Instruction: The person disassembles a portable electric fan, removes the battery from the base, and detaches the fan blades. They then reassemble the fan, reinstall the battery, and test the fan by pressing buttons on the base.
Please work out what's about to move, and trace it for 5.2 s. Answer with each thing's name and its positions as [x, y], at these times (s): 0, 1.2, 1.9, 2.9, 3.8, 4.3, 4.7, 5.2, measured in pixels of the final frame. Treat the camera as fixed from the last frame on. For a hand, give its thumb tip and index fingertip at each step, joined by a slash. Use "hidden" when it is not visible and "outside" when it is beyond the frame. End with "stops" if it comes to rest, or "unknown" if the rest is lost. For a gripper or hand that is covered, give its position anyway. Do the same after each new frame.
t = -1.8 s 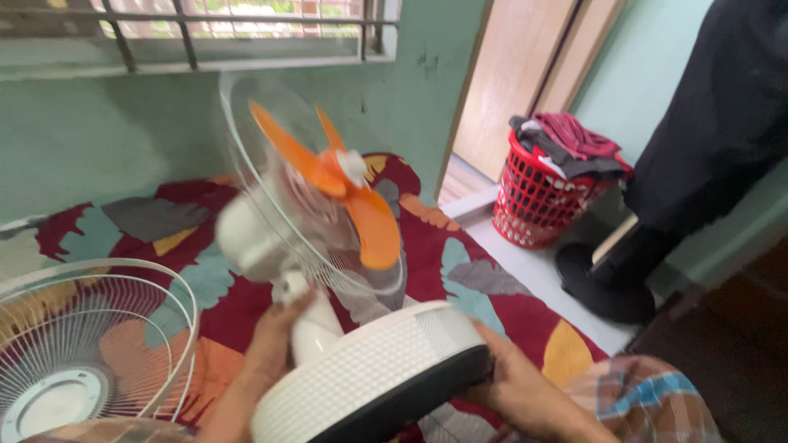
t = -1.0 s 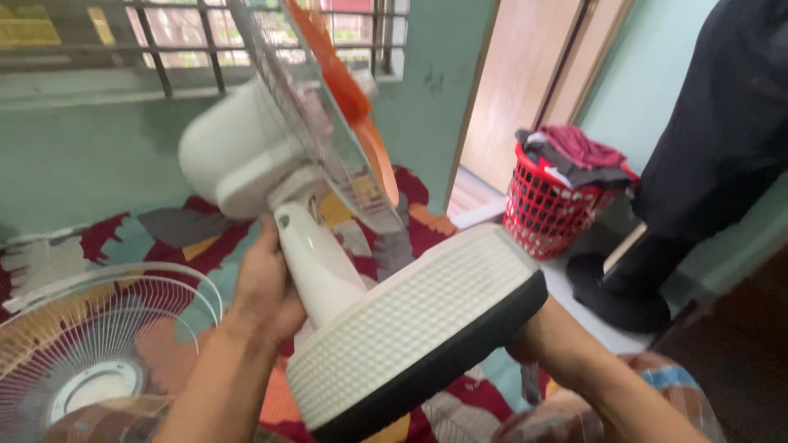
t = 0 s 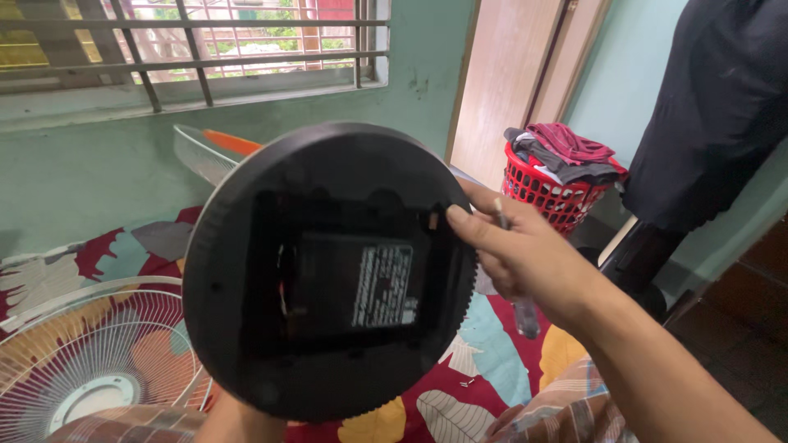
white table fan with orange blades: [330, 265] [324, 216] [339, 217] [363, 220] [333, 218] [380, 195] [398, 204] [403, 213]
screwdriver with clear handle: [521, 302] [457, 248] [462, 250] [469, 256] [460, 267] [485, 261] [488, 274] [490, 291]
left hand: [290, 244]/[331, 239] [259, 230]/[237, 205] [273, 227]/[247, 199] [364, 237]/[346, 175] [351, 241]/[318, 162] [332, 238]/[280, 198] [373, 238]/[331, 192] [356, 259]/[329, 239]
right hand: [460, 211]/[438, 186] [404, 133]/[388, 176] [417, 135]/[393, 165] [432, 142]/[405, 167] [401, 169]/[397, 204] [452, 148]/[432, 162] [469, 161]/[450, 172] [469, 170]/[447, 178]

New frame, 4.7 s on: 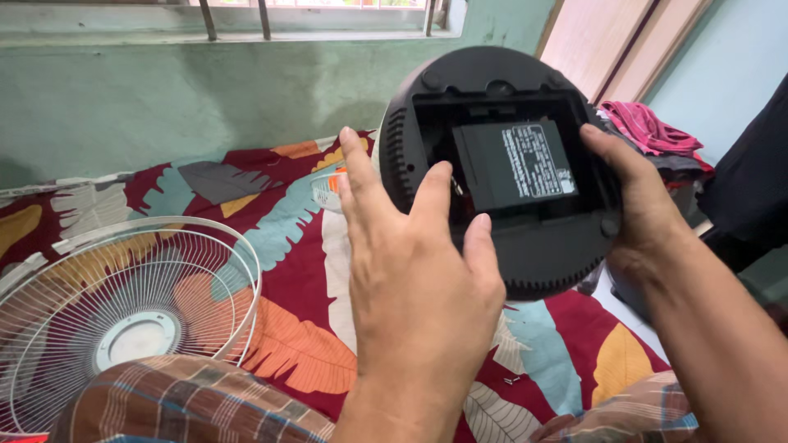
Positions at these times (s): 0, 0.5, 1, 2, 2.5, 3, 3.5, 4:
white table fan with orange blades: [499, 175] [499, 186] [495, 189] [491, 199] [473, 199] [480, 203] [439, 275] [372, 222]
screwdriver with clear handle: [585, 271] [586, 291] [585, 296] [584, 305] [581, 293] [583, 299] [591, 298] [600, 296]
left hand: [481, 216]/[436, 151] [443, 234]/[412, 206] [370, 142]/[360, 72] [394, 201]/[470, 97] [424, 234]/[366, 193] [403, 234]/[377, 194] [394, 262]/[423, 267] [376, 239]/[416, 257]
right hand: [588, 132]/[555, 142] [589, 143]/[550, 149] [589, 146]/[550, 152] [581, 153]/[544, 159] [572, 149]/[532, 158] [579, 156]/[538, 167] [558, 293]/[535, 236] [513, 343]/[505, 243]

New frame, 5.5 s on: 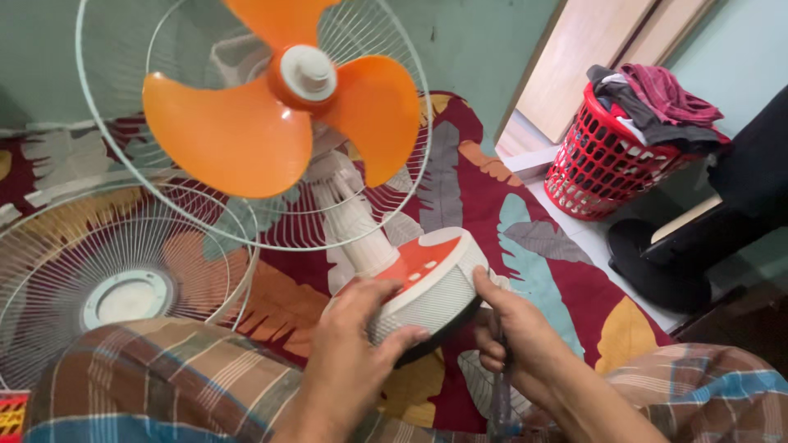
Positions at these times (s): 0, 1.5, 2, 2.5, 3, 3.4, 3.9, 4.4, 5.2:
white table fan with orange blades: [335, 197] [353, 196] [350, 198] [353, 190] [353, 189] [354, 188] [361, 188] [355, 191] [334, 158]
screwdriver with clear handle: [500, 381] [512, 390] [508, 389] [512, 387] [513, 388] [514, 388] [527, 395] [519, 383] [526, 228]
left hand: [423, 330]/[397, 284] [467, 344]/[442, 261] [444, 353]/[413, 274] [439, 351]/[425, 260] [453, 341]/[422, 260] [452, 347]/[431, 258] [254, 266]/[262, 257] [338, 205]/[341, 202] [350, 198]/[319, 188]
right hand: [481, 272]/[475, 308] [491, 276]/[481, 317] [486, 276]/[484, 316] [485, 273]/[483, 313] [483, 272]/[476, 314] [485, 277]/[480, 315] [496, 292]/[494, 327] [499, 314]/[480, 342] [496, 120]/[496, 84]

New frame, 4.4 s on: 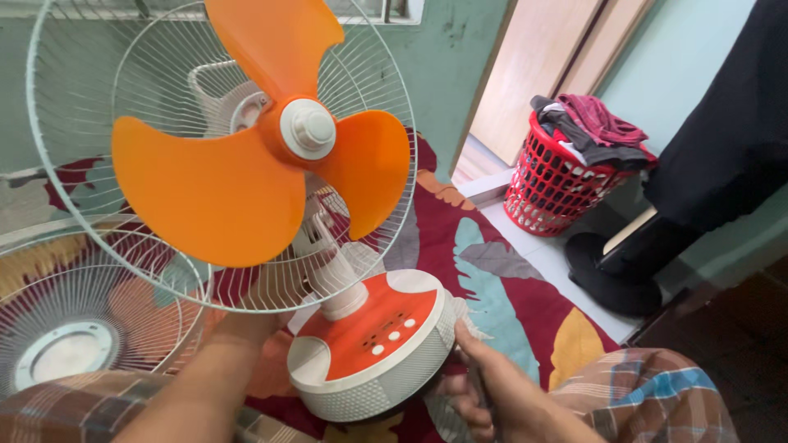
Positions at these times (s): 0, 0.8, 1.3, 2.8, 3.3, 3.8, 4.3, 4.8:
white table fan with orange blades: [314, 221] [291, 192] [289, 196] [301, 199] [313, 196] [341, 177] [346, 161] [358, 169]
screwdriver with clear handle: [483, 394] [460, 243] [456, 242] hidden [442, 202] [484, 204] [491, 196] [512, 197]
left hand: [300, 236]/[303, 233] [309, 229]/[278, 221] [308, 236]/[274, 223] [312, 248]/[281, 234] [242, 189]/[207, 152] [310, 123]/[286, 122] [322, 174]/[307, 164] [331, 187]/[319, 172]
right hand: [459, 328]/[444, 358] [420, 150]/[424, 118] [494, 114]/[412, 140] [387, 94]/[369, 105] [384, 95]/[376, 97] [442, 76]/[445, 58] [447, 108]/[452, 117] [476, 112]/[474, 128]

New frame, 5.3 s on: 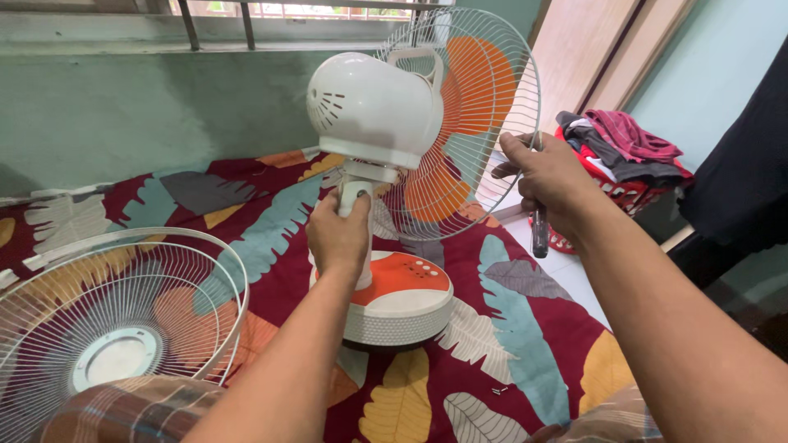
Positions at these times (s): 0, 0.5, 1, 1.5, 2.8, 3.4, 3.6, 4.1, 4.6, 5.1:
white table fan with orange blades: [388, 185] [394, 186] [403, 196] [404, 201] [435, 208] [424, 203] [423, 206] [432, 220] [351, 206] [350, 212]
screwdriver with clear handle: [539, 218] [562, 123] hidden hidden hidden [528, 255] [551, 240] [634, 274] [491, 364] [479, 360]
left hand: [366, 196]/[346, 188] [377, 208]/[357, 201] [387, 226]/[363, 206] [379, 204]/[368, 205] [417, 119]/[373, 100] [410, 165]/[354, 124] [431, 186]/[355, 128] [446, 176]/[406, 133] [313, 156]/[199, 113] [361, 269]/[324, 259]
right hand: [506, 135]/[503, 154] [534, 121]/[576, 100] [378, 130]/[412, 86] [387, 140]/[431, 89] [446, 134]/[470, 116] [471, 150]/[487, 122] [531, 127]/[532, 103] [625, 153]/[603, 162] [445, 274]/[444, 304] [427, 285]/[431, 316]

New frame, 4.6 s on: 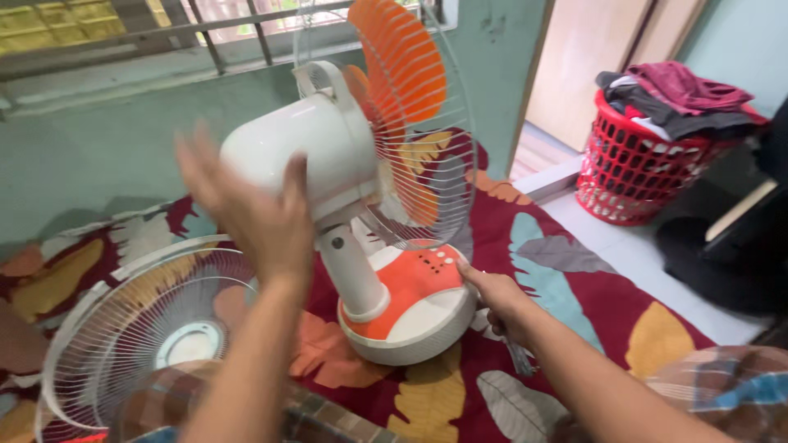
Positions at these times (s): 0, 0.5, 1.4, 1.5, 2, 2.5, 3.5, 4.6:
white table fan with orange blades: [357, 203] [365, 208] [371, 212] [372, 214] [339, 202] [330, 218] [360, 220] [400, 222]
screwdriver with clear handle: [517, 351] [507, 347] [473, 394] [457, 388] [485, 345] [479, 344] [486, 348] [613, 355]
left hand: [308, 159]/[199, 134] [378, 263]/[344, 256] [372, 236]/[364, 218] [376, 241]/[354, 226] [365, 287]/[361, 280] [394, 350]/[357, 284] [391, 336]/[366, 260] [410, 191]/[384, 171]
right hand: [463, 261]/[467, 292] [448, 274]/[455, 305] [442, 280]/[446, 314] [428, 274]/[432, 307] [455, 235]/[435, 286] [419, 254]/[424, 299] [448, 240]/[457, 269] [586, 273]/[567, 277]

